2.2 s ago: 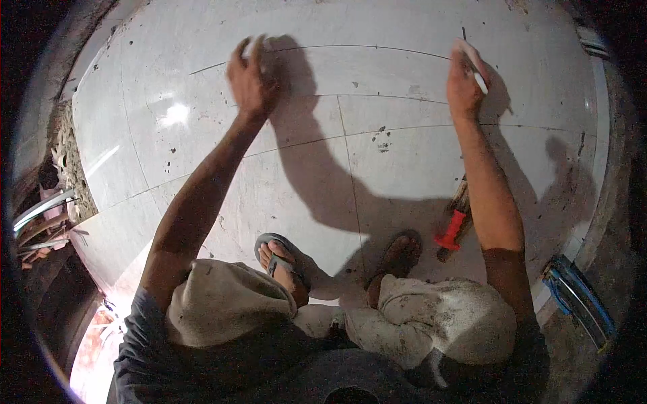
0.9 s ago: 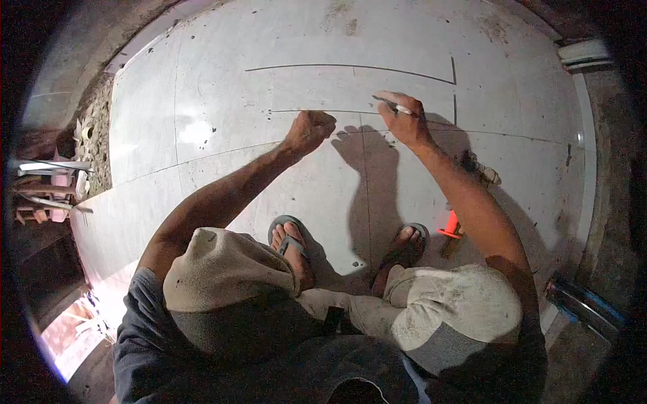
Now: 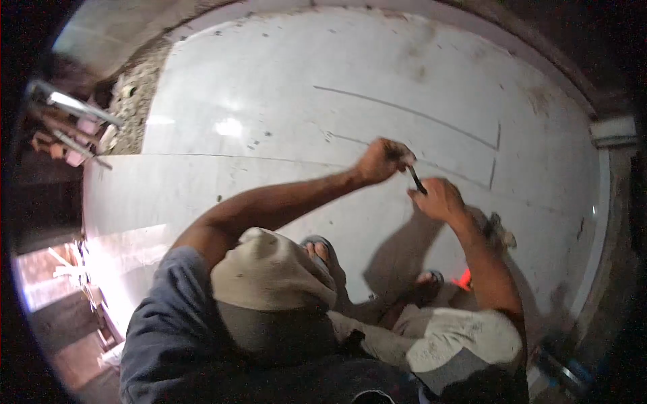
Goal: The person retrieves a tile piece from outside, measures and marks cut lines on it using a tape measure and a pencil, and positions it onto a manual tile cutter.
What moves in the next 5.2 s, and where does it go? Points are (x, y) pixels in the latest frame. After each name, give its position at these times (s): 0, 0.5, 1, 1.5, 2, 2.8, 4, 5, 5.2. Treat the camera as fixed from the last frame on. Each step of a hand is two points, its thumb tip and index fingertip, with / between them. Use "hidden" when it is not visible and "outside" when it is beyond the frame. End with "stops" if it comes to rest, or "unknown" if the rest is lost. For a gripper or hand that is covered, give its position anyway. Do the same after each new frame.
white tile strip: (417, 140) (417, 140) (417, 140) (417, 140) (417, 140) (417, 135) (320, 242) hidden hidden
black and white marker pen: (418, 182) (462, 154) (471, 141) (462, 154) (471, 164) hidden hidden hidden hidden
small white pen cap: (408, 161) (410, 115) (422, 118) (428, 127) (427, 120) hidden hidden hidden hidden
left hand: (413, 160)/(412, 161) (402, 110)/(405, 116) (416, 112)/(419, 120) (430, 122)/(428, 127) (438, 121)/(436, 126) (386, 153)/(401, 118) (245, 308)/(226, 139) unknown
right hand: (412, 191)/(423, 192) (464, 159)/(463, 159) (487, 151)/(484, 148) (472, 167)/(465, 160) (492, 192)/(489, 182) unknown

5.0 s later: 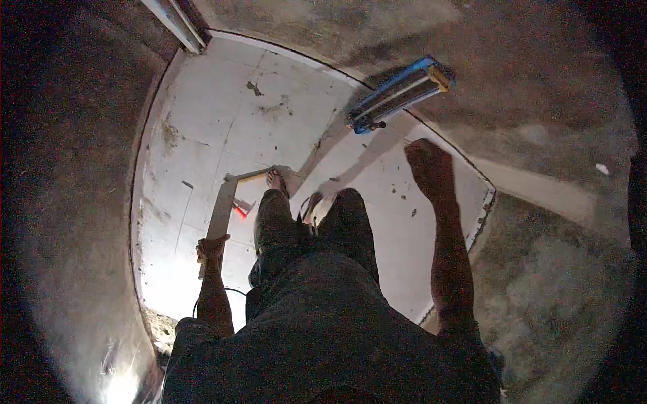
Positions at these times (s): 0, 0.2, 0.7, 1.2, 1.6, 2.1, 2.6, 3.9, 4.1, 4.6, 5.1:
white tile strip: (217, 224) (231, 220) (268, 257) (350, 284) (368, 275) (372, 278) (365, 304) (347, 341) (340, 344) (352, 341) (373, 343)
blue manual tile cutter: (400, 96) (400, 96) (354, 68) (339, 80) (302, 101) (248, 180) (254, 276) (291, 360) (292, 361) (292, 362) (293, 348)
left hand: (227, 240)/(203, 245) (244, 237)/(222, 248) (298, 269)/(303, 287) (358, 280)/(366, 294) (370, 273)/(382, 281) (371, 283)/(386, 281) (365, 311)/(379, 303) (341, 353)/(352, 344) (336, 357)/(344, 349) (348, 354)/(355, 346) (370, 354)/(382, 346)
right hand: (407, 156)/(412, 156) (396, 143)/(400, 140) (355, 55)/(348, 48) (342, 77)/(343, 69) (297, 107)/(300, 101) (239, 191)/(234, 186) (243, 295)/(244, 295) (286, 372)/(287, 372) (287, 372)/(289, 372) (286, 370)/(287, 370) (288, 352)/(288, 352)

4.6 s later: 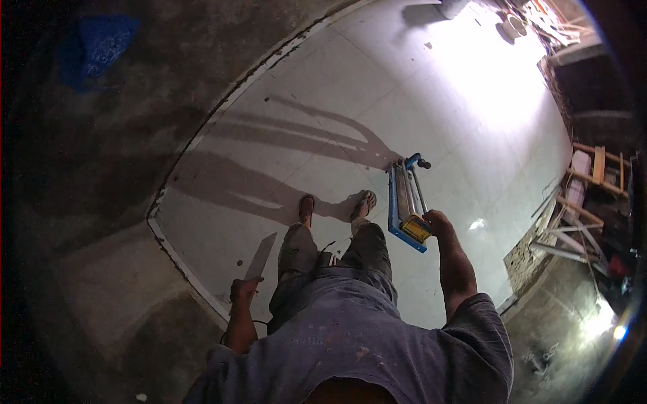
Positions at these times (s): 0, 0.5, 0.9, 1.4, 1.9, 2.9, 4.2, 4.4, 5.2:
white tile strip: (255, 268) (240, 190) (284, 152) (341, 146) (356, 140) (348, 140) (344, 151) (345, 153) (363, 164)
blue manual tile cutter: (408, 203) (393, 204) (375, 206) (369, 205) (369, 202) (373, 198) (364, 202) stops
left hand: (259, 280)/(244, 286) (236, 209)/(217, 205) (276, 171)/(260, 159) (323, 157)/(319, 141) (340, 148)/(338, 133) (337, 148)/(334, 133) (323, 154)/(327, 140) (324, 154)/(330, 140) (347, 162)/(357, 150)
right hand: (422, 226)/(422, 220) (390, 241)/(391, 237) (353, 246)/(352, 248) (343, 239)/(343, 240) (386, 210)/(387, 213) (362, 182)/(364, 182) (371, 208)/(374, 208) (362, 219)/(364, 220) (344, 231)/(346, 231)

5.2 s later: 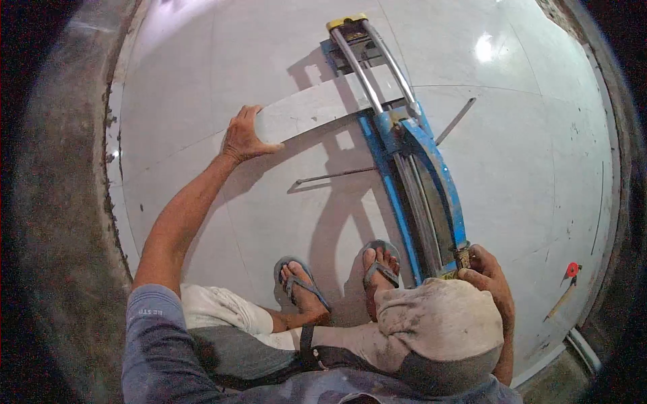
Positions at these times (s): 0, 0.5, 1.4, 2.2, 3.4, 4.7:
white tile strip: (306, 109) (336, 89) (350, 85) (350, 84) (347, 88) (340, 89)
blue manual tile cutter: (402, 157) (406, 145) (404, 143) (403, 142) (404, 142) (393, 137)
left hand: (279, 145)/(262, 107) (313, 117)/(299, 81) (328, 112)/(311, 76) stops
right hand: (466, 270)/(464, 259) (469, 261)/(465, 247) (465, 257)/(460, 253) (464, 258)/(461, 256) (453, 180)/(447, 192) (429, 104)/(433, 130)

